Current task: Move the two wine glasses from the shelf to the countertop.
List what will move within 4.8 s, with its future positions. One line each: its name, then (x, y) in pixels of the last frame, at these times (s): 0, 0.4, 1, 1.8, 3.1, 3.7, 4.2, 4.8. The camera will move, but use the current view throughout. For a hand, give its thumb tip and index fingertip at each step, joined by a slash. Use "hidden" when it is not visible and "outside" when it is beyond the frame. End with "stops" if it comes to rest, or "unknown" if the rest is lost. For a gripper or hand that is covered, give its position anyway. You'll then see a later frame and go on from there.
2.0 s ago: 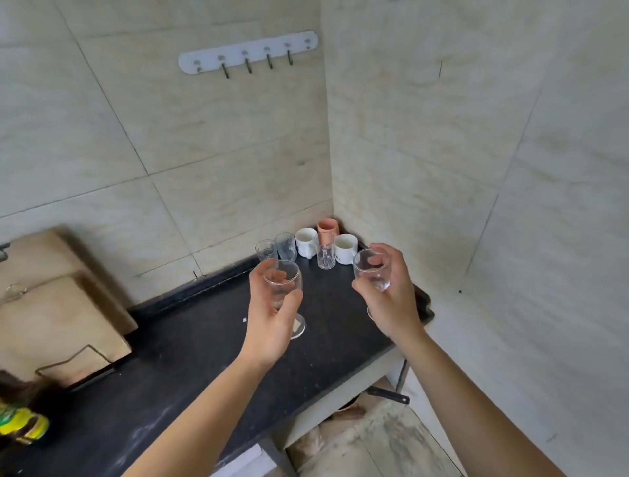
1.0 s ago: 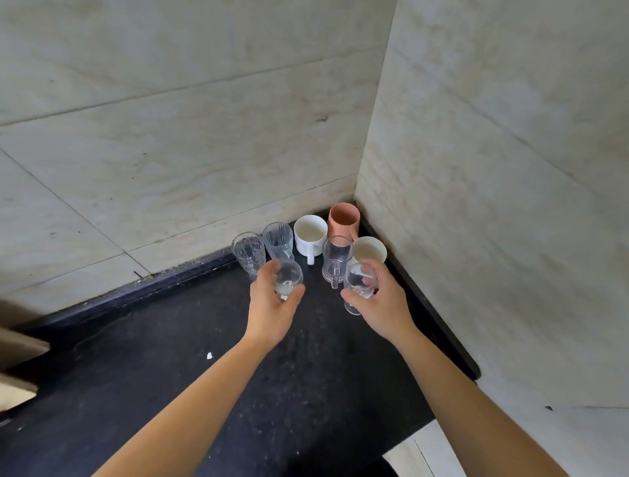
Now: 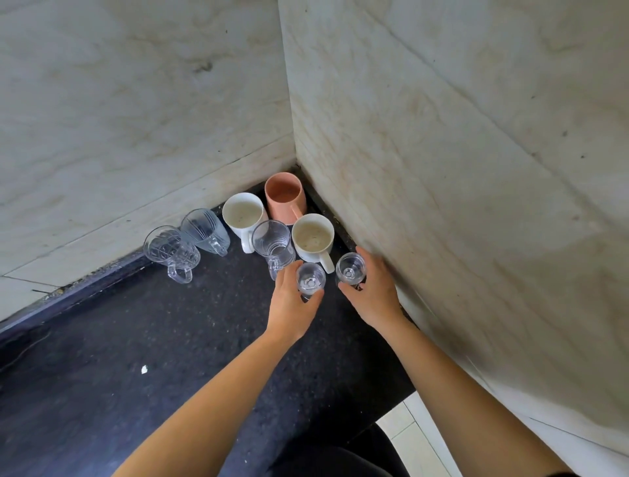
small clear wine glass: (351, 269) (345, 281) stops
left hand: (324, 291)/(311, 263) (260, 264)/(242, 232) unknown
right hand: (337, 282)/(354, 247) (337, 251)/(344, 215) outside unknown

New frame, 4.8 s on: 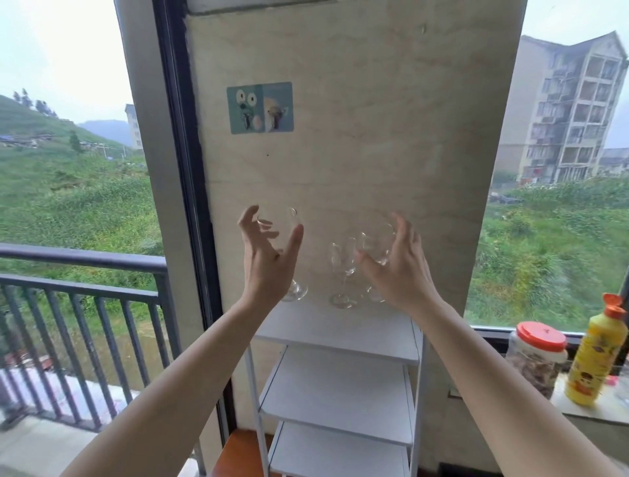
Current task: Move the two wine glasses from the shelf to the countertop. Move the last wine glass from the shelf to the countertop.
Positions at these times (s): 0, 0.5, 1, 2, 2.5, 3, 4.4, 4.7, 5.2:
large clear wine glass: (283, 246) (269, 273) (536, 457) hidden hidden hidden hidden hidden hidden
clear wine glass: (376, 256) (399, 267) outside hidden hidden hidden hidden hidden hidden
left hand: (301, 228)/(261, 209) (279, 253)/(254, 228) (586, 461)/(515, 375) unknown
right hand: (357, 253)/(388, 217) (367, 263)/(395, 234) outside unknown

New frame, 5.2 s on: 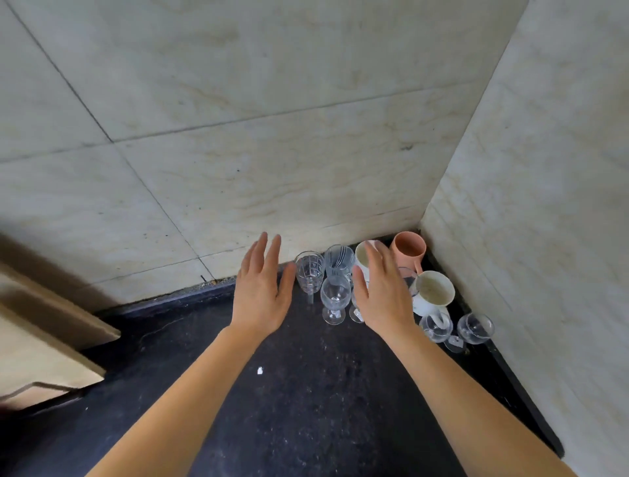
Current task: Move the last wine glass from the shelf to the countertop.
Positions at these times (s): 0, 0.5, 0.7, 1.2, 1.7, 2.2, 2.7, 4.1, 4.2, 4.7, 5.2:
left hand: (291, 264)/(276, 238) outside unknown
right hand: (355, 268)/(367, 244) (111, 348)/(107, 266) outside unknown

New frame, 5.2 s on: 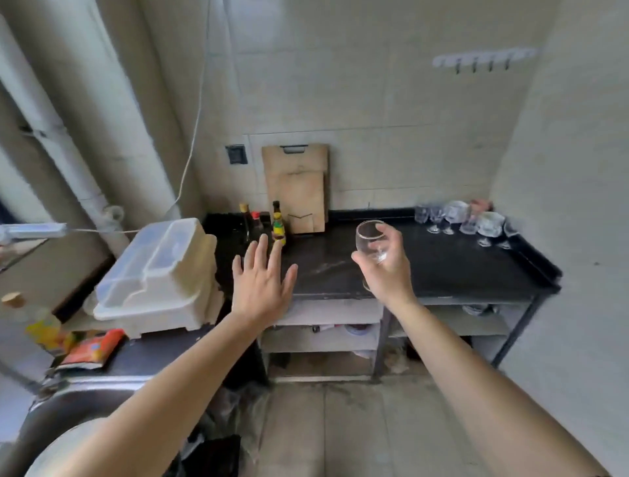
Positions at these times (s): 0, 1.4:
clear wine glass: (371, 248) (504, 194)
left hand: (294, 262)/(277, 241) (460, 208)/(449, 201)
right hand: (355, 251)/(373, 227) (495, 190)/(505, 181)

